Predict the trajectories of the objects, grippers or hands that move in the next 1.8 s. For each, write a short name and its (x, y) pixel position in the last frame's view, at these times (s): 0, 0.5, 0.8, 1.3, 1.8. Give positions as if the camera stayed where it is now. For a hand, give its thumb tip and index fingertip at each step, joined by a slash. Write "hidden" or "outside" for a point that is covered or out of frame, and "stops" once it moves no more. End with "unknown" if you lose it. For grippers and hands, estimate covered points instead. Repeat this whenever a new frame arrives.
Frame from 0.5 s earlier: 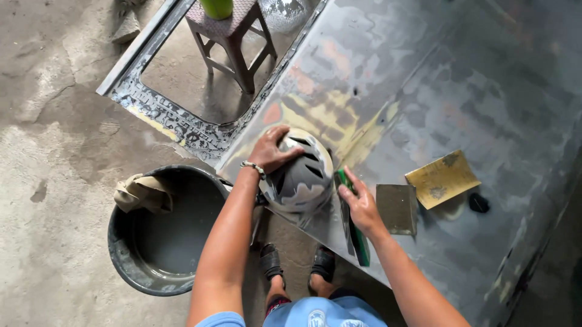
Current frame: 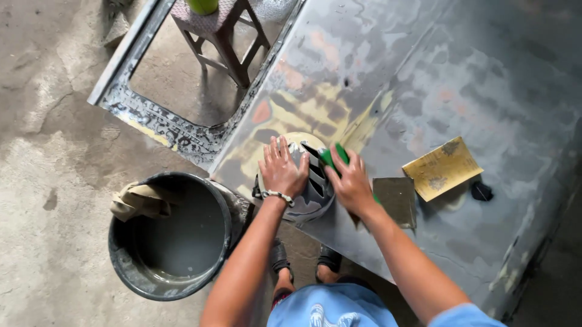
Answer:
gray and cream vented helmet: (297, 176) (295, 179) (292, 176) (293, 173) (281, 170)
green sanding block with sandpaper: (346, 177) (337, 163) (340, 166) (343, 188) (326, 200)
left hand: (307, 155)/(279, 136) (301, 152)/(281, 133) (295, 153)/(286, 134) (329, 181)/(308, 142) (279, 159)/(268, 133)
right hand: (328, 167)/(334, 142) (319, 159)/(325, 137) (326, 148)/(334, 129) (342, 157)/(350, 144) (325, 168)/(325, 154)

